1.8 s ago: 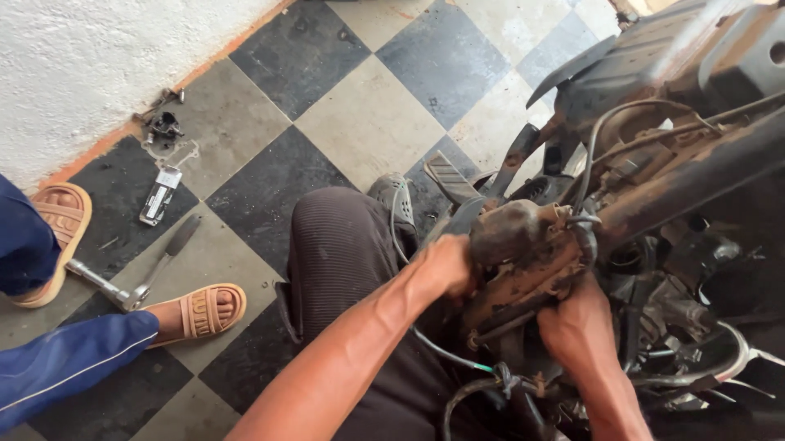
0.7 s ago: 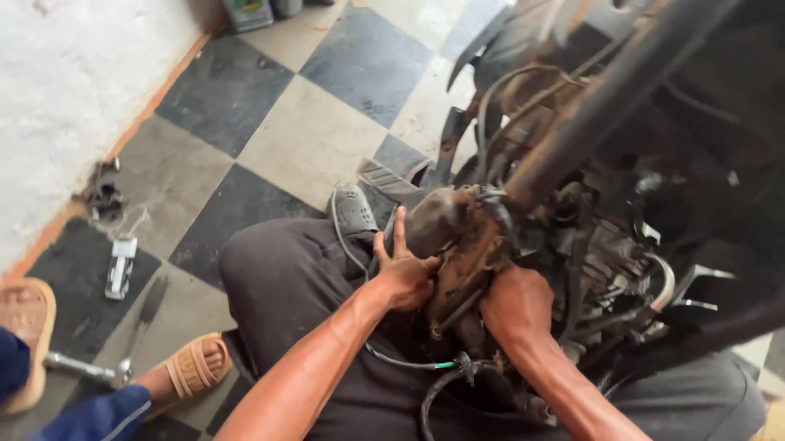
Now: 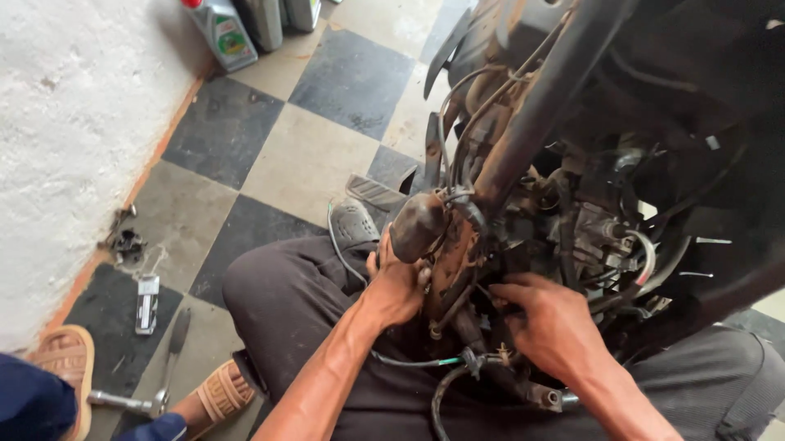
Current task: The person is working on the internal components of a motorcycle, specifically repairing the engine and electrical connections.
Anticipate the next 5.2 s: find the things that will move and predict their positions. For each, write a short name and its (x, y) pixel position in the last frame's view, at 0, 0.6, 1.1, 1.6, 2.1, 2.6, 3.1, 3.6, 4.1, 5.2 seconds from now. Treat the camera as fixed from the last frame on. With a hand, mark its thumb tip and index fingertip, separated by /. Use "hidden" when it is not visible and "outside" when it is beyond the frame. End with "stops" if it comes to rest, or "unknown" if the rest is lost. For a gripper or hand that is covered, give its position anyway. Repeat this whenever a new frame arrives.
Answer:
thin black looped wire: hidden hidden hidden hidden hidden (351, 251) (349, 231) (349, 220) (361, 207) (393, 219)
left hand: (426, 277)/(425, 261) (419, 266)/(406, 277) (398, 261)/(409, 275) (373, 245)/(367, 249) (373, 260)/(368, 273) (367, 240)/(363, 259) (334, 220)/(338, 240) (378, 229)/(348, 213) (395, 218)/(387, 216) (428, 250)/(419, 246)
right hand: (505, 312)/(493, 279) (487, 304)/(496, 311) (482, 303)/(491, 310) (485, 301)/(488, 302) (504, 295)/(497, 283) (498, 281)/(496, 253) (500, 286)/(496, 250) (491, 262)/(488, 243) (483, 264)/(486, 244) (484, 257)/(496, 240)

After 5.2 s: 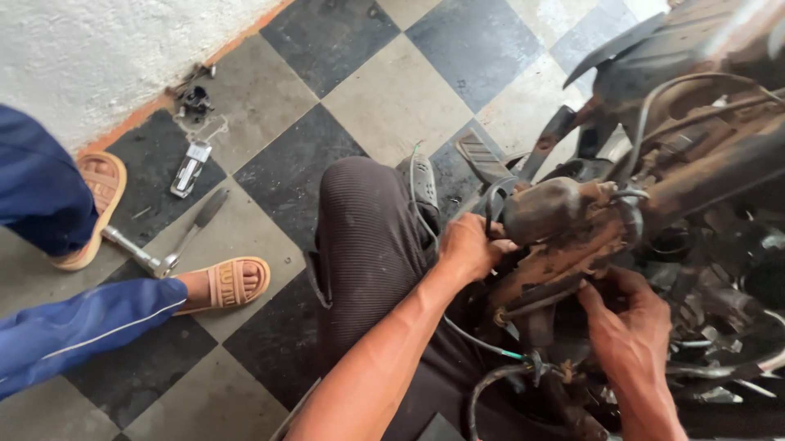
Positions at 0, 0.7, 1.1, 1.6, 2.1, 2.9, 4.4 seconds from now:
black wiring harness with green tape and white plugs: (537, 366) (537, 366) (537, 366) (537, 366) (537, 366) (537, 366) (581, 325)
thin black looped wire: (493, 200) (490, 209) (497, 195) (491, 203) (511, 147) (527, 168) (454, 203)
left hand: (514, 248)/(504, 239) (511, 248)/(502, 249) (513, 246)/(504, 246) (509, 236)/(499, 230) (525, 155)/(519, 128) (536, 170)/(549, 139) (481, 225)/(495, 180)
right hand: (583, 284)/(599, 272) (583, 287)/(599, 274) (579, 284)/(594, 275) (583, 294)/(590, 284) (579, 297)/(589, 287) (599, 294)/(604, 281) (601, 328)/(604, 319)

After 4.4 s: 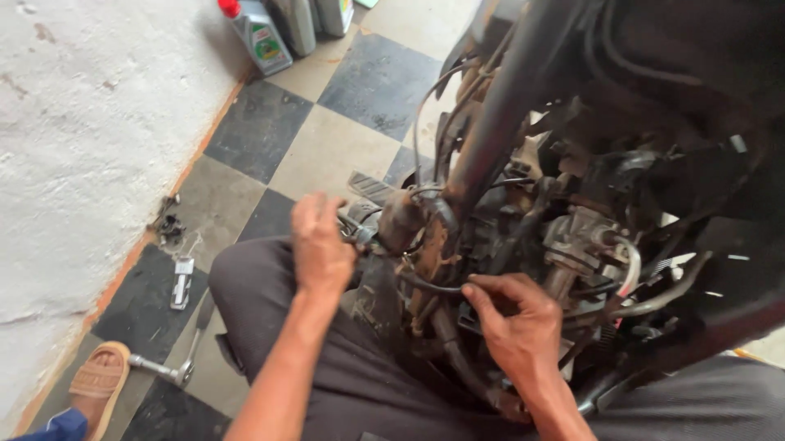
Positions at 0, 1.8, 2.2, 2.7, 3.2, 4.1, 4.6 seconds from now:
black wiring harness with green tape and white plugs: (460, 292) (481, 388) (456, 351) (409, 318) (426, 305) (377, 288) (412, 311)
left hand: (357, 241)/(344, 201) (351, 396)/(325, 393) (358, 189)/(253, 173) (336, 235)/(329, 237) (428, 132)/(445, 119) (264, 169)/(280, 193) (362, 185)/(349, 204)
right hand: (469, 288)/(473, 279) (521, 346)/(542, 272) (480, 325)/(531, 281) (463, 308)/(508, 268) (476, 304)/(519, 269) (456, 304)/(490, 262) (467, 302)/(495, 263)

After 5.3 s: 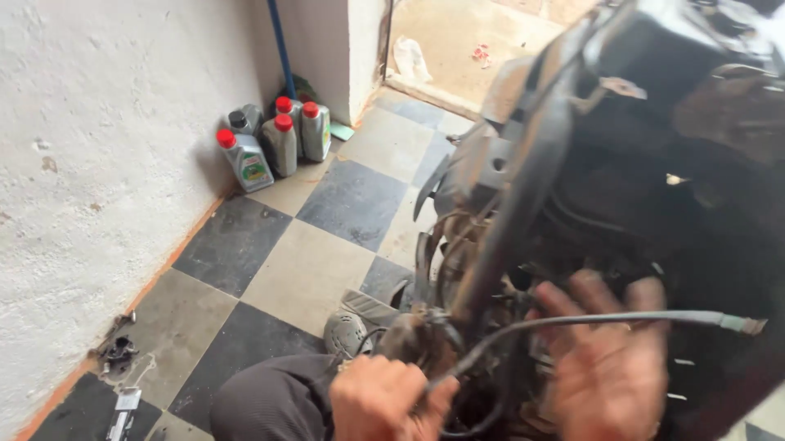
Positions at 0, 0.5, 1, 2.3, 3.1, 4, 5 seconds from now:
black wiring harness with green tape and white plugs: (442, 410) (388, 396) (393, 397) outside outside outside outside
dusty rubber boot with wire connectors: (405, 341) (405, 341) (405, 341) (391, 345) (427, 353) stops
left hand: (454, 377)/(407, 400) (407, 329)/(391, 321) (344, 345)/(339, 342) (428, 339)/(411, 320) (445, 304)/(445, 328) (437, 301)/(445, 320) (436, 306)/(442, 321)
right hand: (599, 331)/(642, 281) (474, 215)/(532, 177) (426, 439)/(417, 402) outside outside outside outside

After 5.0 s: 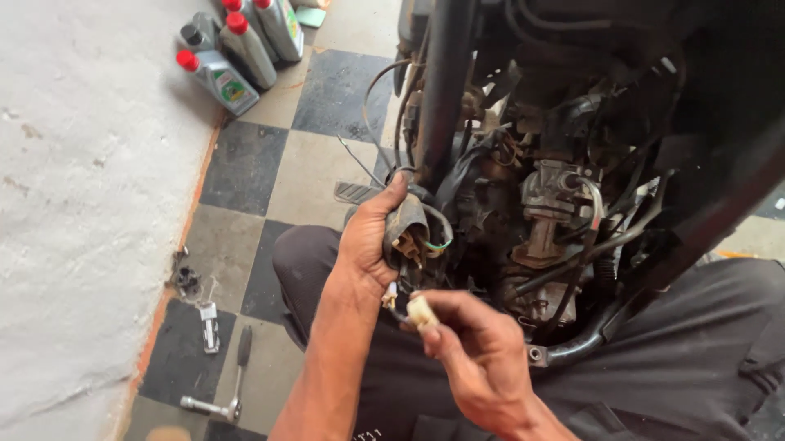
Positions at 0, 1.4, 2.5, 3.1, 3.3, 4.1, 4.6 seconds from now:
black wiring harness with green tape and white plugs: (411, 312) (443, 265) (448, 260) (438, 261) (447, 272) (433, 290) (431, 280)
dusty rubber boot with wire connectors: (407, 229) (424, 228) (432, 227) (420, 225) (421, 235) (412, 218) (416, 203)
left hand: (401, 174)/(411, 188) (386, 177)/(417, 205) (421, 186)/(421, 199) (404, 174)/(417, 194) (402, 175)/(411, 189) (444, 169)/(378, 116) (454, 153)/(378, 126)
right hand: (429, 323)/(420, 301) (434, 263)/(444, 256) (443, 261)/(455, 257) (431, 269)/(444, 261) (433, 276)/(443, 263) (423, 292)/(434, 277) (428, 285)/(433, 245)

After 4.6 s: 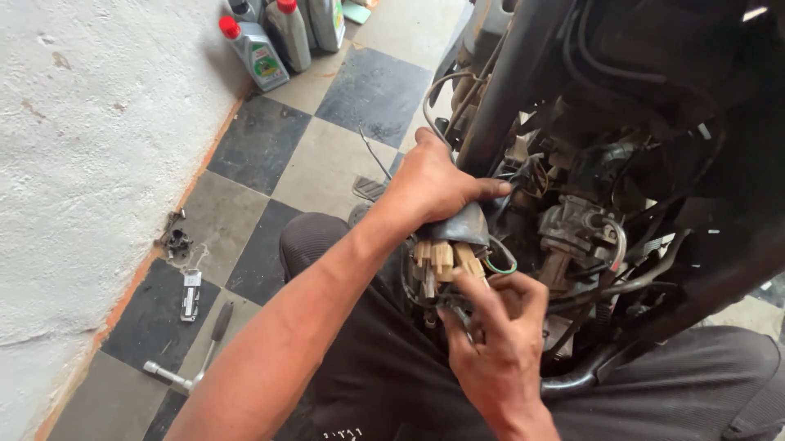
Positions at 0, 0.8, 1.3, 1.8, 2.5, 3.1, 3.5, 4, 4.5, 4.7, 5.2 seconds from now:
black wiring harness with green tape and white plugs: (456, 309) (452, 295) (496, 295) (509, 304) (525, 315) (521, 301) (509, 300) (495, 292) (487, 291) (487, 289) (485, 281)
dusty rubber boot with wire connectors: (454, 229) (461, 229) (474, 217) (481, 257) (481, 239) (489, 236) (484, 238) (478, 228) (470, 226) stops
left hand: (504, 189)/(428, 145) (501, 176)/(418, 154) (452, 233)/(462, 199) (462, 284)/(481, 266) (480, 270)/(492, 245) (483, 268)/(505, 248) (473, 272)/(495, 252) (461, 272)/(493, 244) (449, 273)/(484, 238) (448, 273)/(481, 239) (444, 274)/(473, 239)
right hand: (450, 313)/(468, 275) (422, 275)/(448, 255) (478, 257)/(495, 248) unknown

